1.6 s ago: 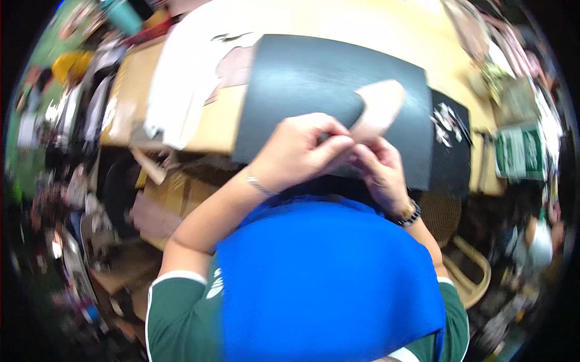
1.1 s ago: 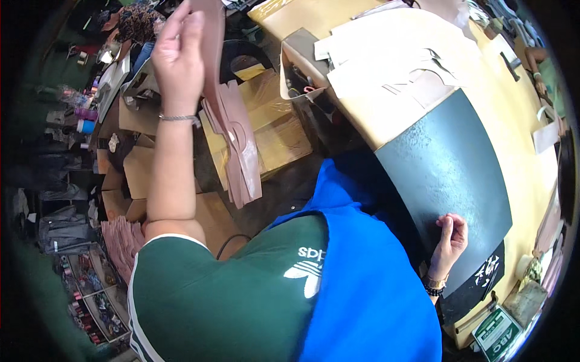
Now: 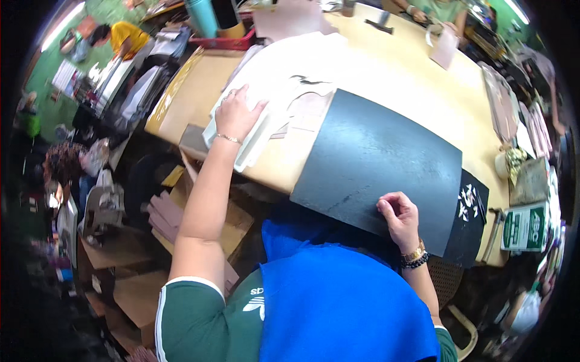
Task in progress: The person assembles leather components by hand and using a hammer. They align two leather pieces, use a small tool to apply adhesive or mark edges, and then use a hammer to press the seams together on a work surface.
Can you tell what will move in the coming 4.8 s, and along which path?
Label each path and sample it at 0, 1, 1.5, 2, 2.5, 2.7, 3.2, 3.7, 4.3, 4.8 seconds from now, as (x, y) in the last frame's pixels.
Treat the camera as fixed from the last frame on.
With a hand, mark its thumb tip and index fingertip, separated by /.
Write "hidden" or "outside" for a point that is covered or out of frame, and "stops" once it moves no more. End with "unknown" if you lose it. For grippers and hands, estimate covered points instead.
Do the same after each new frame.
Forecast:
white-backed curved leather piece: (249, 81) (263, 67) (281, 60) (264, 66) (335, 98) (376, 178) (381, 180) (435, 104) (392, 149) (397, 150)
small black thread snips: (484, 208) (484, 208) (484, 208) (484, 208) (484, 208) (484, 208) (484, 208) (500, 214) (431, 196) (424, 191)
left hand: (258, 103)/(247, 89) (236, 71)/(230, 74) (263, 84)/(259, 72) (244, 64)/(244, 66) (324, 86)/(318, 63) (370, 183)/(377, 183) (410, 199)/(422, 178) (391, 67)/(401, 74) (372, 166)/(364, 150) (402, 170)/(402, 156)
right hand: (381, 202)/(381, 201) (377, 203)/(375, 203) (378, 202)/(376, 202) (374, 202)/(373, 201) (406, 176)/(399, 159) (468, 175)/(468, 168) (487, 210)/(486, 205) (495, 216)/(491, 201) (427, 198)/(414, 193) (422, 188)/(404, 191)

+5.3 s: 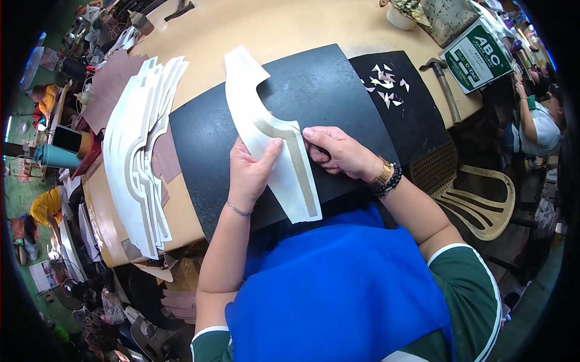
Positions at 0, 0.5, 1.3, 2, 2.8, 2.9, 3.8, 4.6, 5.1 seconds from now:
white-backed curved leather piece: (253, 124) (257, 126) (255, 158) (267, 156) (258, 167) (270, 173) (255, 139) stops
small black thread snips: (306, 135) (306, 132) (341, 118) (268, 132) (291, 80) (290, 88) (301, 155) (290, 146) (282, 146)
left hand: (279, 141)/(270, 117) (286, 144)/(277, 121) (224, 124)/(229, 111) (249, 124)/(245, 117) (230, 131)/(234, 118) (245, 146)/(246, 130) (273, 155)/(267, 144) (272, 153)/(266, 137) (273, 152)/(264, 134)
right hand: (306, 128)/(308, 152) (305, 129)/(306, 151) (349, 118)/(341, 108) (267, 117)/(266, 137) (283, 89)/(282, 98) (279, 101)/(285, 87) (299, 147)/(306, 166) (287, 138)/(304, 155) (284, 139)/(303, 155)

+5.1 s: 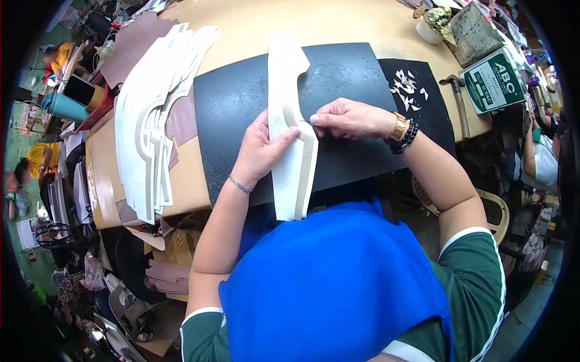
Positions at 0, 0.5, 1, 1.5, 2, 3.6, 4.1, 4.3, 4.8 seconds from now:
white-backed curved leather piece: (284, 110) (282, 109) (281, 108) (265, 102) (273, 101) (271, 112) (263, 103) (290, 141) (312, 140)
small black thread snips: (310, 122) (306, 118) (305, 113) (299, 123) (318, 84) (313, 90) (392, 73) (432, 90) (439, 95)
left hand: (297, 129)/(291, 110) (295, 127)/(288, 110) (294, 126)/(287, 108) (274, 73)/(276, 68) (284, 86)/(285, 74) (285, 86)/(287, 74) (231, 87)/(233, 73) (281, 144)/(293, 135) (340, 106)/(334, 93)
right hand: (311, 118)/(325, 137) (306, 113)/(317, 133) (308, 110)/(317, 129) (296, 116)/(300, 132) (315, 76)/(312, 98) (311, 86)/(318, 106) (395, 77)/(392, 84) (425, 84)/(428, 82) (372, 95)/(363, 84)

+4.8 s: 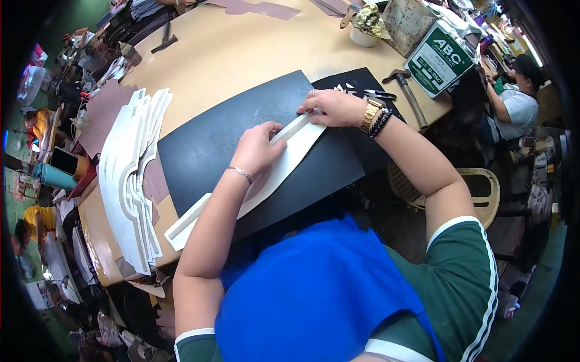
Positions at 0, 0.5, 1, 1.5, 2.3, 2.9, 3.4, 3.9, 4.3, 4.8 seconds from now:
white-backed curved leather piece: (267, 176) (273, 174) (270, 180) (261, 190) (256, 194) (250, 186) (250, 162) (249, 161) (248, 160) (252, 160)
claw hammer: (409, 95) (409, 95) (414, 88) (318, 114) (293, 139) (314, 135) (300, 139) (302, 137) (288, 126) (288, 133)
left hand: (283, 139)/(277, 128) (295, 132)/(294, 127) (288, 137)/(291, 133) (273, 149)/(274, 145) (264, 157)/(260, 155) (263, 188)/(247, 171) (266, 154)/(259, 146) (270, 151)/(268, 146) (269, 150)/(267, 149) (261, 155)/(259, 151)
right hand: (312, 119)/(302, 111) (316, 120)/(306, 118) (411, 91)/(419, 90) (332, 132)/(338, 127) (309, 154)/(321, 148) (328, 151)/(338, 147) (319, 150)/(328, 142) (317, 152)/(326, 144) (303, 138)/(315, 130) (305, 145)/(315, 138)

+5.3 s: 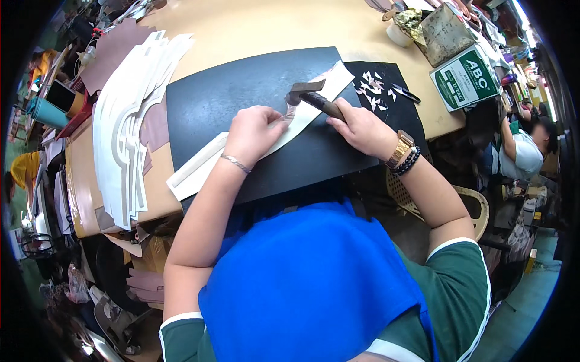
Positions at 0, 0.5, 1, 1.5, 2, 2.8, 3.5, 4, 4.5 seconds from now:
white-backed curved leather piece: (272, 138) (276, 136) (280, 138) (281, 137) (282, 136) stops
claw hammer: (319, 102) (317, 98) (317, 100) (313, 104) (308, 118) (317, 110) (308, 132) (308, 130) (301, 133)
left hand: (285, 122)/(278, 117) (283, 125)/(278, 124) (280, 131)/(274, 125) (284, 128)/(277, 127) (283, 132)/(272, 130) (273, 137)/(268, 136) (266, 143)/(264, 136) (260, 146)/(261, 138) (255, 145)/(259, 140)
right hand: (330, 119)/(339, 113) (330, 116)/(340, 109) (329, 118)/(336, 112) (328, 123)/(338, 116) (327, 131)/(335, 124) (327, 132)/(336, 124) (321, 148)/(333, 140) (321, 148)/(335, 142) (314, 151)/(326, 144)

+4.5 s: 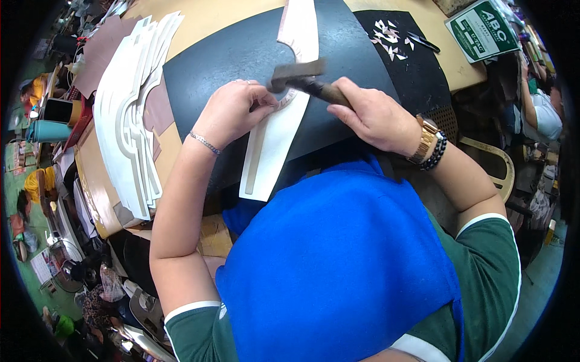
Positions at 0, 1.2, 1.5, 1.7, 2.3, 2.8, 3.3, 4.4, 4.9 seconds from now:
white-backed curved leather piece: (299, 93) (295, 101) (295, 99) (295, 87) (295, 73) (296, 70) (296, 69) (296, 68) (292, 72)
claw hammer: (317, 89) (304, 93) (296, 95) (302, 73) (310, 78) (307, 64) (310, 74) (287, 57) (288, 77)
left hand: (268, 109)/(271, 103) (270, 133)/(251, 118) (269, 132)/(250, 118) (267, 121)/(250, 109) (262, 97)/(259, 85) (265, 88)/(257, 83) (260, 90)/(255, 85) (260, 101)/(262, 90) (254, 125)/(255, 110)
right hand: (334, 107)/(346, 98) (318, 113)/(329, 103) (309, 112)/(322, 101) (318, 94)/(327, 85) (324, 96)/(337, 89) (319, 87)/(329, 78) (323, 93)/(338, 88) (301, 76)/(313, 70) (302, 96)/(313, 86)

